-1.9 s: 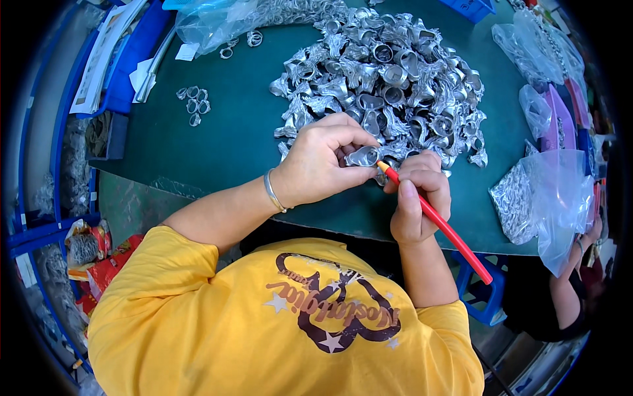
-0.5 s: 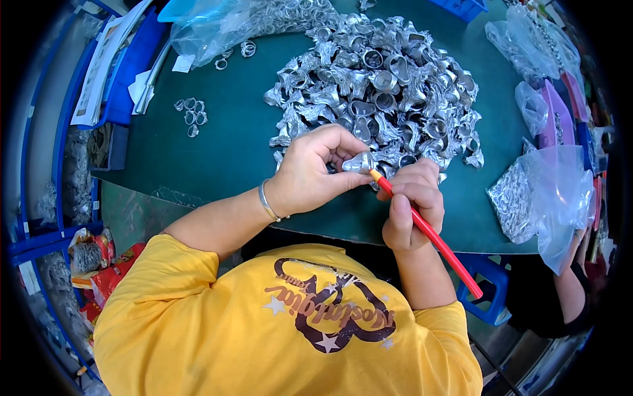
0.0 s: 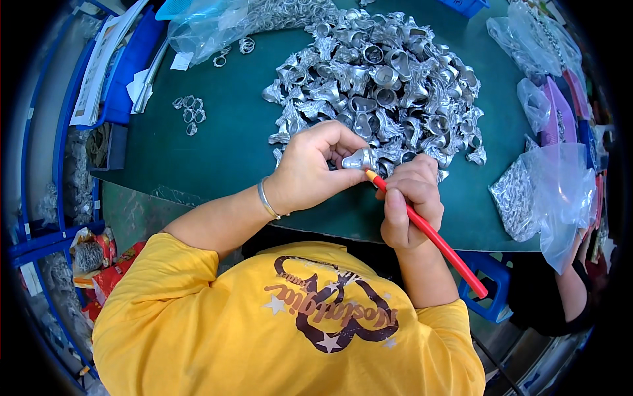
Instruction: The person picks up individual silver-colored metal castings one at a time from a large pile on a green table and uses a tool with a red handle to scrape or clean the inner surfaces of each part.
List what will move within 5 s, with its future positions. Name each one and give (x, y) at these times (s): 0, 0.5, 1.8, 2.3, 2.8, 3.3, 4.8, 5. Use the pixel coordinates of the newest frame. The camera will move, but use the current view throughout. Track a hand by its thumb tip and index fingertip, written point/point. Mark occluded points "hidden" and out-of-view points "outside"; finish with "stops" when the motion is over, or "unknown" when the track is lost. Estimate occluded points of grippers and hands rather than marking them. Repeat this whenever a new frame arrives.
red pencil-like tool with yellow tip: (427, 230) (403, 211) (393, 203) (394, 194) (392, 196) (390, 203) (400, 205) (405, 208)
silver metal ring casting: (358, 160) (364, 159) (377, 150) hidden hidden hidden hidden hidden
silver metal ring casting: hidden hidden hidden hidden (306, 151) (360, 158) (361, 157) (370, 154)
left hand: (366, 173)/(363, 147) (364, 177)/(366, 145) (359, 157)/(361, 144) outside (301, 164)/(310, 143) (359, 174)/(360, 147) (347, 156)/(361, 136) (350, 165)/(367, 139)
right hand: (386, 188)/(393, 187) (379, 171)/(400, 157) (377, 165)/(394, 167) (390, 154)/(399, 155) (388, 156)/(397, 154) (367, 171)/(389, 165) (368, 169)/(391, 152) (373, 167)/(397, 152)

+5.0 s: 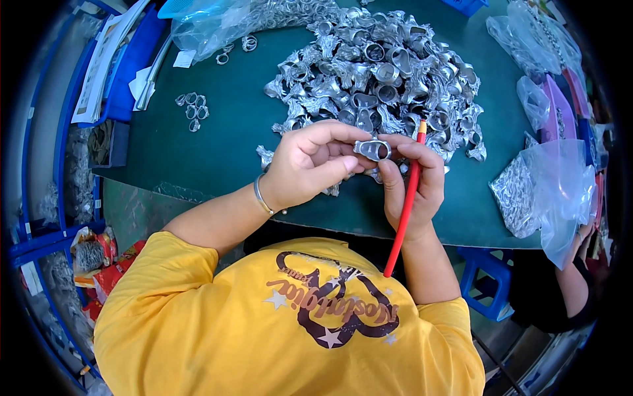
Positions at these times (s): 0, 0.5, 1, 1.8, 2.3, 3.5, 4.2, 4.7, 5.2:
red pencil-like tool with yellow tip: (407, 202) (402, 201) (435, 217) (431, 215) (398, 203) (389, 191) (379, 201) (380, 198) (396, 207)
silver metal ring casting: (372, 149) (364, 148) (358, 150) (359, 155) (366, 154) outside hidden hidden hidden
silver metal ring casting: (264, 155) (264, 155) (264, 155) (264, 155) (264, 155) (264, 155) (324, 155) (357, 157) (355, 159)
left hand: (352, 160)/(369, 134) (356, 156)/(364, 137) (360, 162)/(364, 137) (360, 166)/(364, 144) (358, 169)/(362, 134) outside (316, 169)/(316, 152) (356, 171)/(360, 131) (351, 175)/(352, 150)
right hand: (375, 162)/(398, 147) (372, 164)/(394, 147) (402, 178)/(407, 173) (397, 178)/(401, 171) (373, 168)/(400, 154) (384, 150)/(395, 149) (360, 168)/(376, 160) (368, 164)/(382, 161) (385, 164)/(398, 151)

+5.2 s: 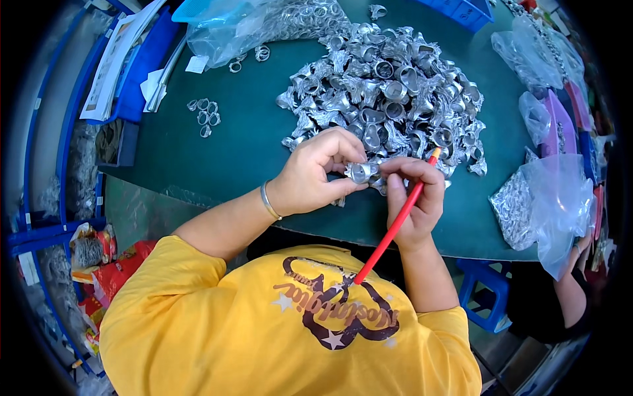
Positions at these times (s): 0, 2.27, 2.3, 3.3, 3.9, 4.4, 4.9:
red pencil-like tool with yellow tip: (399, 219) (442, 224) (442, 223) (401, 222) (399, 212) (398, 212) (395, 217)
silver metal ring casting: (362, 172) (366, 167) (366, 167) (367, 174) outside hidden hidden
silver metal ring casting: hidden hidden hidden (295, 145) (295, 145) (297, 154) (373, 179)
left hand: (357, 187)/(359, 163) (363, 188)/(369, 146) (364, 188)/(369, 146) (359, 190)/(362, 161) (308, 14)/outside (303, 159)/(309, 138) (365, 195)/(371, 157)
right hand: (390, 177)/(403, 166) (407, 191)/(412, 173) (408, 193)/(409, 180) (377, 178)/(390, 174) (391, 170)/(404, 170) (393, 166)/(402, 166) (373, 177)/(393, 170)

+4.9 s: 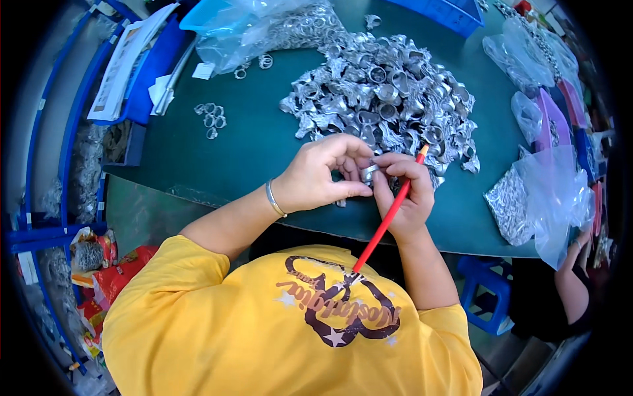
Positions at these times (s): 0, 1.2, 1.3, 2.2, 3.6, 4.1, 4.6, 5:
red pencil-like tool with yellow tip: (392, 212) (429, 219) (428, 218) (401, 212) (403, 211) (394, 209) (398, 214) (430, 213)
silver metal ring casting: hidden hidden hidden hidden (296, 103) (360, 150) (370, 156) (366, 167)
left hand: (363, 193)/(369, 156) (364, 188)/(367, 164) (365, 186)/(366, 161) (361, 176)/(367, 163) (299, 125)/(309, 91) (352, 141)/(361, 135) (367, 175)/(367, 144) (366, 179)/(369, 156)
right hand: (371, 175)/(389, 167) (392, 179)/(394, 182) (395, 179)/(394, 181) (385, 168)/(396, 173) (393, 168)/(399, 168) (364, 179)/(390, 168) (378, 175)/(388, 161) (403, 179)/(413, 154)

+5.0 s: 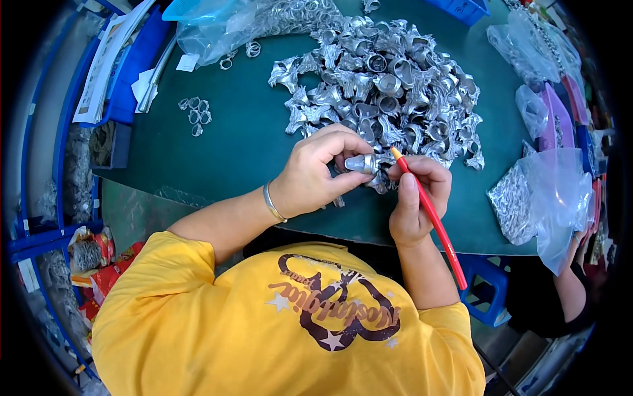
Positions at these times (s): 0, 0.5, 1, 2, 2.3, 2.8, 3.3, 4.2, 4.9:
red pencil-like tool with yellow tip: (432, 216) (401, 217) (403, 215) (399, 213) (401, 215) (404, 213) (404, 211) (433, 225) (425, 227)
silver metal ring casting: (362, 163) (365, 166) (376, 158) (372, 156) (373, 156) (373, 158) (377, 153) (366, 163) (366, 164)
left hand: (362, 176)/(366, 152) (363, 178)/(366, 151) (367, 184)/(373, 140) (361, 167)/(359, 156) (360, 167)/(358, 157) (362, 176)/(366, 149) (356, 170)/(360, 155) (360, 170)/(362, 162) (363, 171)/(362, 164)
right hand: (403, 178)/(415, 151) (374, 174)/(392, 167) (382, 173)/(405, 172) (378, 170)/(400, 170) (376, 175)/(401, 169) (379, 172)/(405, 166) (381, 171)/(409, 168) (400, 184)/(401, 176) (390, 181)/(394, 177)

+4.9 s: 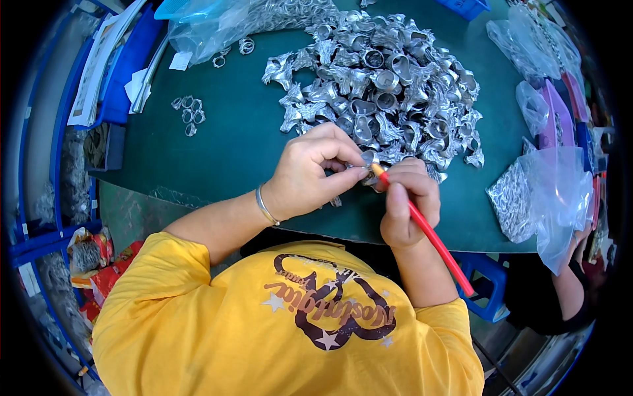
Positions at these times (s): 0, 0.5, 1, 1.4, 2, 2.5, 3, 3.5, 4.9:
red pencil-like tool with yellow tip: (424, 228) (403, 218) (405, 216) (405, 217) (428, 203) (439, 186) (434, 196) (424, 200) (437, 186)
silver metal ring casting: (364, 162) (369, 165) outside hidden hidden hidden hidden hidden hidden
silver metal ring casting: hidden hidden hidden (291, 75) (336, 117) (347, 128) (344, 136) (343, 147) outside
left hand: (360, 170)/(359, 163) (357, 175)/(355, 154) outside (295, 87)/(299, 70) (332, 131)/(326, 121) (340, 141)/(345, 118) (339, 143)/(338, 125) (337, 144)/(340, 133) outside
right hand: (389, 181)/(392, 177) (373, 181)/(400, 168) (385, 169)/(401, 157) (387, 167)/(396, 157) (405, 128)/(406, 94) (386, 138)/(394, 138) (377, 152)/(385, 153) (364, 153)/(372, 153) (393, 134)/(395, 129)

